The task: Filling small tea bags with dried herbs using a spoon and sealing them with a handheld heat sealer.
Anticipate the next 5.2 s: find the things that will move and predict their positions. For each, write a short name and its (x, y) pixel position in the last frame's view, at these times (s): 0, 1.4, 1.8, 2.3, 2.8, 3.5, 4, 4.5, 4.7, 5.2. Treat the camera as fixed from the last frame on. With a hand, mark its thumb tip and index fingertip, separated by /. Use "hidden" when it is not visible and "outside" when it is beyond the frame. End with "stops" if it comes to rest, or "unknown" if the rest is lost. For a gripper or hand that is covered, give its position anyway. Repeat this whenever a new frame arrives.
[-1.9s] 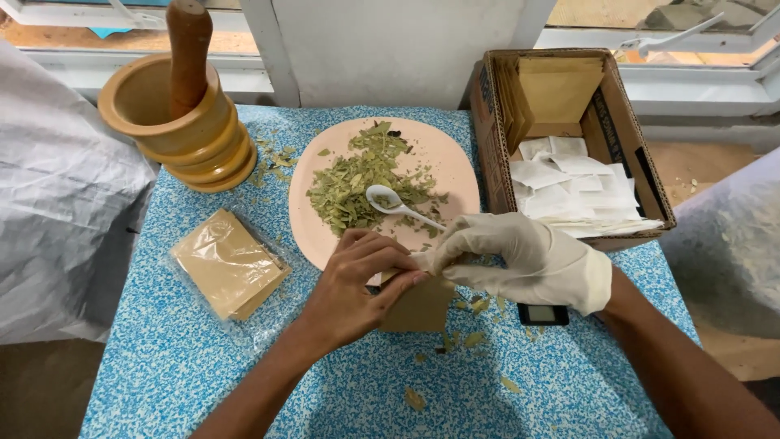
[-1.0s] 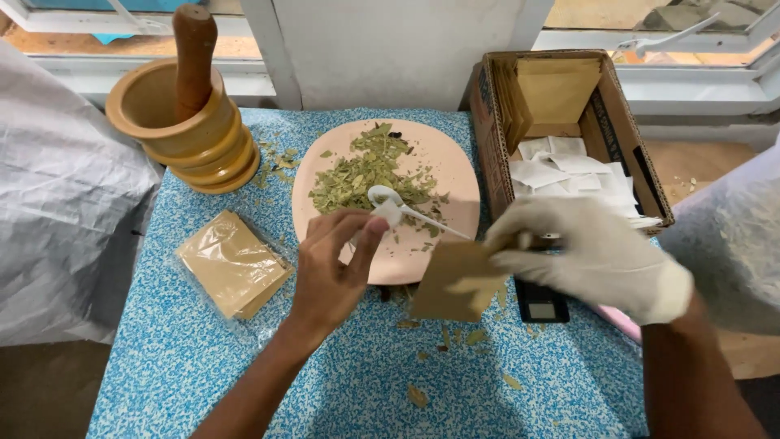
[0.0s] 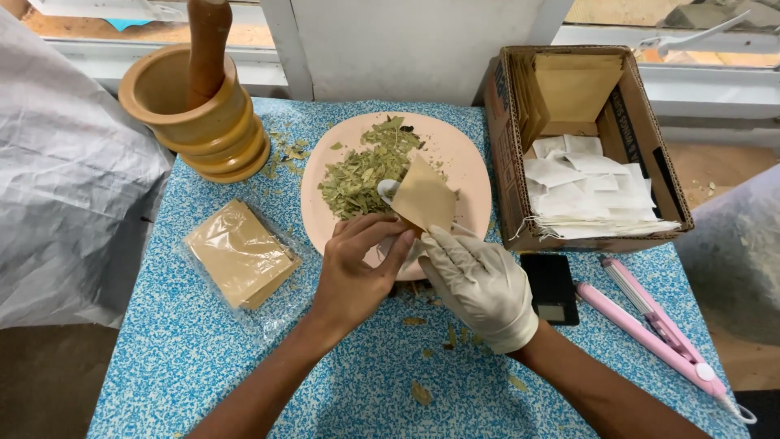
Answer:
brown kraft paper pouch: (424, 198) (400, 196) (451, 184) (431, 204) (415, 203) (420, 208) (422, 219) stops
filled white tea bag: (397, 248) (377, 254) (378, 206) (355, 225) (345, 224) (370, 197) (355, 220) (359, 220) (359, 221) (372, 198)
left hand: (413, 236)/(409, 238) (400, 238)/(400, 242) (386, 214)/(381, 211) (378, 212)/(377, 212) (358, 207)/(368, 207) (367, 212)/(373, 213) (362, 207)/(369, 207) (364, 207)/(365, 206) (363, 205)/(367, 205) (364, 206)/(371, 208)
right hand: (429, 260)/(426, 242) (404, 254)/(417, 229) (492, 200)/(489, 186) (473, 211)/(480, 194) (453, 229)/(461, 210) (445, 233)/(457, 212) (459, 228)/(467, 210) (466, 228)/(480, 210) (468, 226)/(483, 203) (462, 233)/(464, 221)

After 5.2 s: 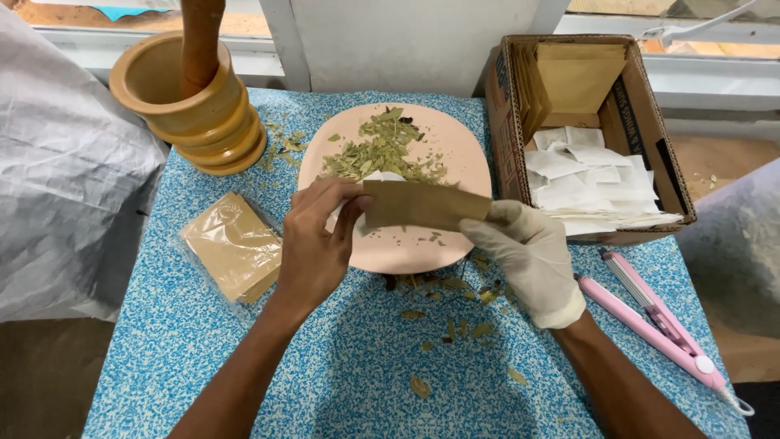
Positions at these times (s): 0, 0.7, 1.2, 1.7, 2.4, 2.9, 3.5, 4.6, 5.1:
brown kraft paper pouch: (425, 205) (435, 210) (435, 214) (437, 195) (444, 205) (446, 222) (435, 233) (444, 224) (425, 267)
filled white tea bag: (372, 189) (373, 187) (372, 190) (375, 226) (371, 210) (360, 235) (364, 217) (362, 231) (376, 221)
left hand: (363, 197)/(370, 199) (369, 199)/(373, 200) (371, 195)/(375, 192) (372, 203)/(372, 200) (377, 206)/(377, 205) (388, 233)/(381, 226) (379, 223)/(372, 219) (383, 228)/(383, 225) (390, 234)/(389, 215)
right hand: (463, 224)/(465, 212) (477, 214)/(475, 203) (477, 219)/(473, 203) (465, 226)/(463, 205) (479, 235)/(453, 216) (483, 231)/(481, 260) (481, 247)/(445, 239) (496, 243)/(452, 239) (463, 283)/(419, 273)

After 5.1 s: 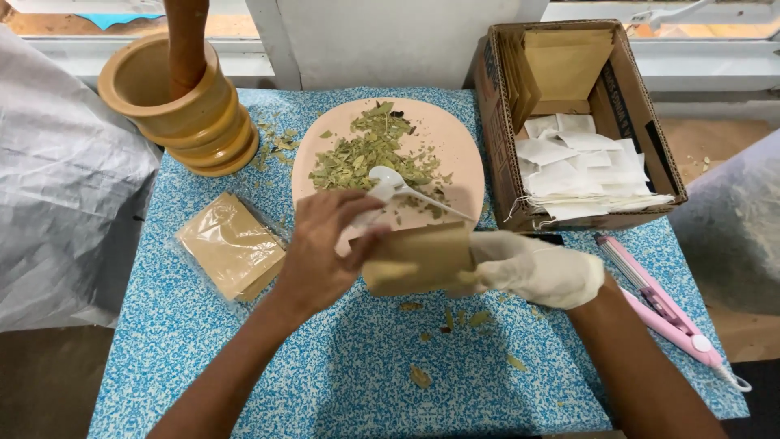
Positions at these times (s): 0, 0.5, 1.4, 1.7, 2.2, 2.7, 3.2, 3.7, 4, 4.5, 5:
brown kraft paper pouch: (418, 259) (392, 265) (385, 259) (392, 271) (367, 246) stops
filled white tea bag: (368, 215) (426, 221) (417, 221) (434, 234) (461, 195) (438, 214) (435, 220) (436, 224) (439, 224) (440, 230) (440, 232)
left hand: (382, 227)/(381, 208) (440, 327)/(432, 225) (423, 299)/(417, 234) (425, 310)/(430, 246) (421, 280)/(384, 200) (425, 276)/(378, 200) (425, 271)/(376, 197) (424, 273)/(377, 198) (423, 277)/(378, 200) stops
right hand: (454, 271)/(413, 265) (448, 270)/(401, 275) (427, 234)/(434, 188) (431, 240)/(428, 230) (468, 216)/(462, 192) (439, 239)/(444, 216) (437, 242)/(443, 219) (436, 244)/(443, 204) (434, 250)/(442, 197) (436, 253)/(439, 219) (436, 251)/(435, 223)

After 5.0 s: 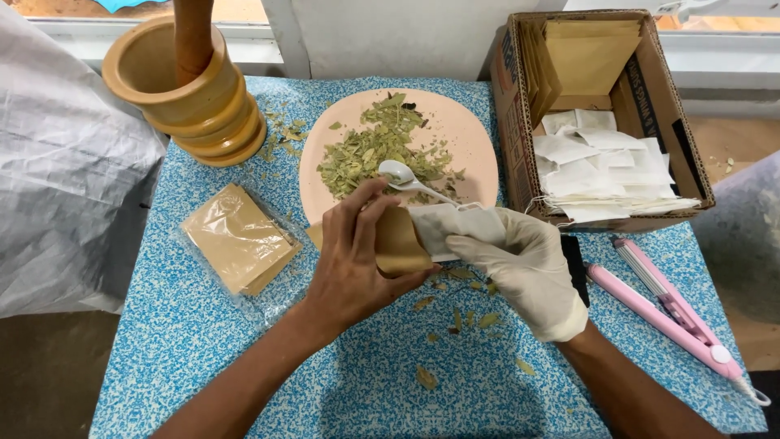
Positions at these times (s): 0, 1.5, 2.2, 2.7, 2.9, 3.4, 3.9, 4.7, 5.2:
brown kraft paper pouch: (378, 241) (385, 248) (386, 245) (381, 241) (384, 243) (389, 251) (397, 263) (392, 270) (401, 262)
filled white tea bag: (455, 230) (460, 224) (452, 227) (444, 226) (446, 233) (451, 246) (454, 255) (441, 254) (448, 257)
left hand: (435, 279)/(394, 198) (442, 291)/(406, 198) (446, 287)/(403, 198) (437, 284)/(396, 196) (435, 291)/(404, 199) (434, 302)/(417, 206) (441, 322)/(434, 221) (442, 318)/(439, 231) (438, 305)/(431, 222)
right hand: (451, 250)/(450, 221) (456, 244)/(457, 200) (451, 247)/(451, 226) (465, 233)/(460, 217) (464, 220)/(478, 182) (455, 296)/(443, 246) (453, 290)/(445, 272) (444, 280)/(431, 272) (444, 265)/(438, 263)

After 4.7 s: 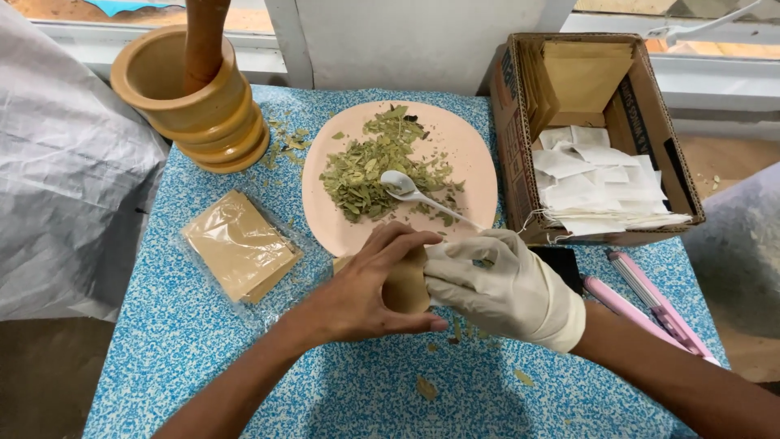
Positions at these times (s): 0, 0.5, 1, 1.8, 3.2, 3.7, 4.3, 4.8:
brown kraft paper pouch: (392, 280) (401, 273) (401, 277) (403, 285) (412, 294) (413, 292) (411, 287) (408, 283)
filled white tea bag: (441, 266) (449, 268) (454, 262) (449, 301) (455, 326) hidden hidden hidden
left hand: (443, 329)/(439, 242) (438, 316)/(431, 233) (408, 320)/(421, 230) (413, 318)/(431, 240) (423, 328)/(435, 249) (423, 327)/(433, 244) (421, 320)/(428, 241) (422, 319)/(425, 240)
right hand: (444, 291)/(432, 283) (444, 276)/(439, 275) (420, 337)/(389, 286) (452, 311)/(441, 303) (482, 274)/(454, 272) (430, 375)/(460, 314) (417, 356)/(435, 294) (409, 350)/(426, 283)

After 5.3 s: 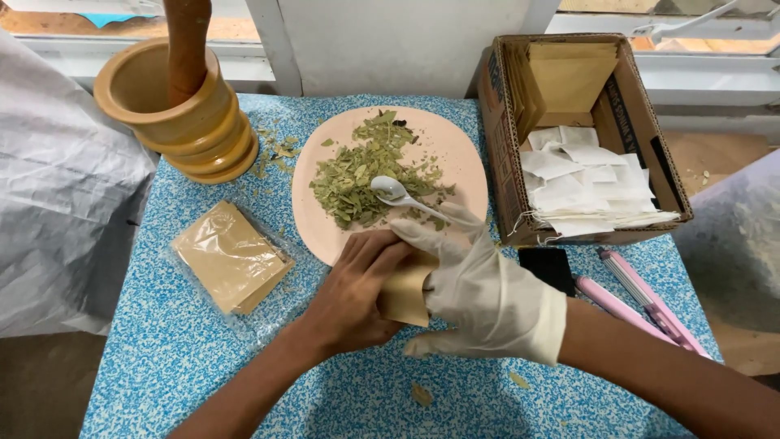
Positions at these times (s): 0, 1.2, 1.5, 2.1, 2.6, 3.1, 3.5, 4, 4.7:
brown kraft paper pouch: (400, 287) (392, 274) (389, 260) (410, 262) (411, 285) (420, 293) (428, 296) (424, 306) (426, 280)
left hand: (412, 320)/(414, 244) (401, 306)/(407, 230) (410, 295)/(401, 219) (428, 281)/(409, 215) (422, 263)/(415, 250) (417, 259)/(413, 264) (413, 247)/(418, 254) (411, 252)/(411, 252) (408, 253)/(413, 255)
right hand: (402, 355)/(390, 233) (431, 289)/(425, 283) (457, 285)/(430, 258) (447, 259)/(438, 243) (408, 269)/(412, 250) (408, 269)/(410, 253) (429, 256)/(433, 248) (423, 259)/(425, 250) (436, 241)/(440, 229)

